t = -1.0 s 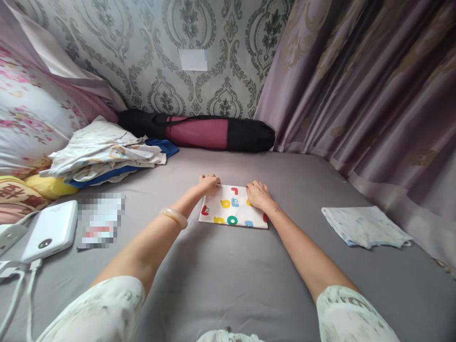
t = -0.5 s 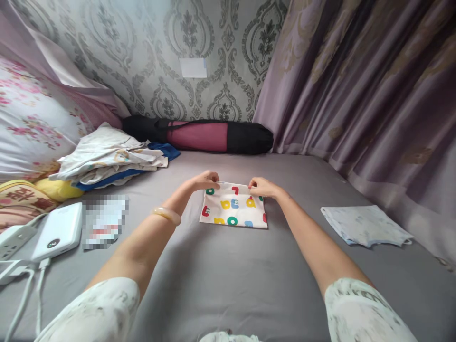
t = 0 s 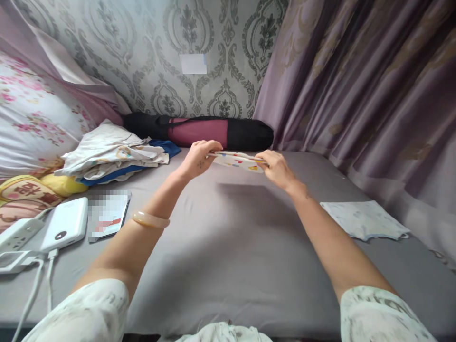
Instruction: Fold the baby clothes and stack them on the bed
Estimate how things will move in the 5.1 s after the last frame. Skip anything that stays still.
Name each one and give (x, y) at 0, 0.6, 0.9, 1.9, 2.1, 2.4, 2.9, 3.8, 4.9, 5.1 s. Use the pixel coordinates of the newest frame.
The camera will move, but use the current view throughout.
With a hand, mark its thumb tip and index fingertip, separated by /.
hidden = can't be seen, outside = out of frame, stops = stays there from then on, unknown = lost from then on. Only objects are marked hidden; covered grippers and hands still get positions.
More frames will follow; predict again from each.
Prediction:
white baby garment with colorful letters: (238, 161) (233, 194) stops
left hand: (215, 158)/(222, 154) (210, 206)/(221, 206) (216, 203)/(221, 203) (230, 190)/(229, 182) (230, 190)/(229, 182) (231, 187)/(230, 184) (229, 185)/(227, 178) (221, 185)/(215, 180) (208, 177)/(214, 184) unknown
right hand: (260, 164)/(252, 161) (257, 209)/(245, 208) (253, 202)/(243, 203) (233, 191)/(230, 181) (233, 191)/(230, 182) (234, 190)/(231, 181) (236, 187)/(236, 178) (245, 187)/(251, 180) unknown

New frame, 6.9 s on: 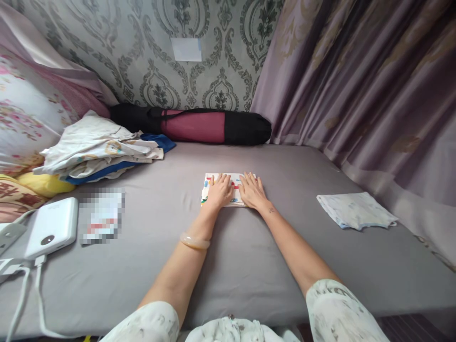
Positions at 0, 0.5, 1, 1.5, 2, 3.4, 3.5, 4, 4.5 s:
white baby garment with colorful letters: (232, 190) (233, 190) (236, 191) (234, 191) (239, 193) (365, 203) (372, 204) (363, 207) (359, 207)
left hand: (232, 186)/(233, 177) (236, 189)/(234, 180) (226, 182)/(225, 179) (208, 188)/(205, 188) (212, 183)/(203, 186) unknown
right hand: (240, 185)/(240, 177) (238, 189)/(237, 178) (250, 178)/(248, 174) (253, 188)/(258, 185) (256, 187)/(258, 187) (383, 194)/(384, 194) (380, 194)/(382, 195) (370, 200)/(372, 200) (363, 203)/(368, 202)

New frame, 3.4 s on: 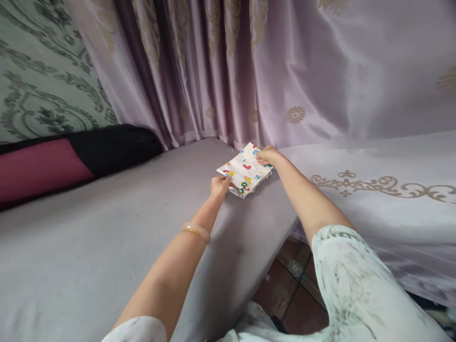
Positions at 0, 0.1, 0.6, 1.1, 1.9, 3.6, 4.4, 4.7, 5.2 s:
white baby garment with colorful letters: (246, 170) (247, 170) (245, 174) (244, 175) (246, 175) (225, 182) stops
right hand: (254, 157)/(255, 156) (254, 157)/(255, 157) (253, 164)/(254, 163) (252, 167)/(254, 165) (246, 164)/(250, 161) unknown

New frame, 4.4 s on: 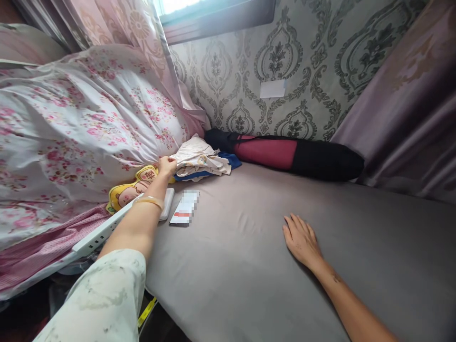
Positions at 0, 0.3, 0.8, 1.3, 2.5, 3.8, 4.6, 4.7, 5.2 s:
pale pink long-sleeved baby shirt: (191, 152) (192, 150) (194, 150) (219, 143) (295, 203) (324, 245) (329, 242) (327, 243) (328, 216)
left hand: (180, 162)/(178, 162) (176, 162)/(173, 160) (180, 147)/(178, 148) (218, 121)/(217, 117) (312, 185)/(320, 177) (310, 199)/(306, 201) (304, 210)/(292, 209) (301, 208)/(290, 207) (299, 164)/(289, 164)
right hand: (286, 227)/(285, 218) (286, 227)/(285, 218) (287, 227)/(285, 218) (286, 227)/(285, 218) (297, 217)/(293, 217) (332, 228)/(333, 227) (355, 213)/(350, 223) (350, 217)/(353, 225) (399, 206)/(379, 208)

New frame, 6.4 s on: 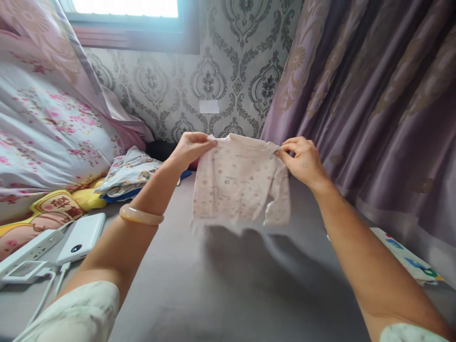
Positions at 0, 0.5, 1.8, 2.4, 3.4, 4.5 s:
pale pink long-sleeved baby shirt: (241, 181) (243, 174) (245, 195) (243, 190) (237, 251) (234, 234)
right hand: (270, 156)/(272, 158) (271, 164)/(274, 168) (271, 160)/(273, 165) (278, 165)/(276, 163) (257, 205)/(257, 207) (247, 195)/(245, 193)

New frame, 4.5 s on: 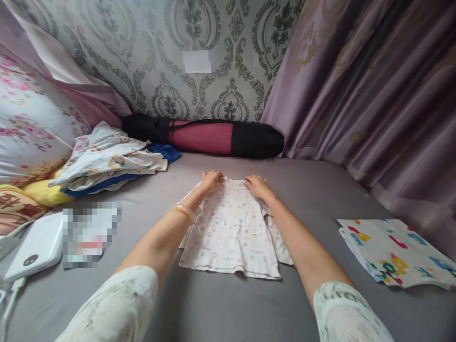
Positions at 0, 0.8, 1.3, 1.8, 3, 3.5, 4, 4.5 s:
pale pink long-sleeved baby shirt: (231, 226) (231, 222) (228, 219) stops
left hand: (223, 180)/(222, 179) (224, 178)/(220, 176) (258, 192)/(262, 194) (265, 198)/(267, 195) (264, 199)/(267, 193) (266, 202)/(267, 193) stops
right hand: (246, 182)/(245, 180) (253, 179)/(253, 175) (279, 223)/(287, 229) (308, 214)/(298, 211) (332, 219)/(330, 213) (293, 209)/(289, 200) (272, 206)/(278, 199) (300, 223)/(309, 215)

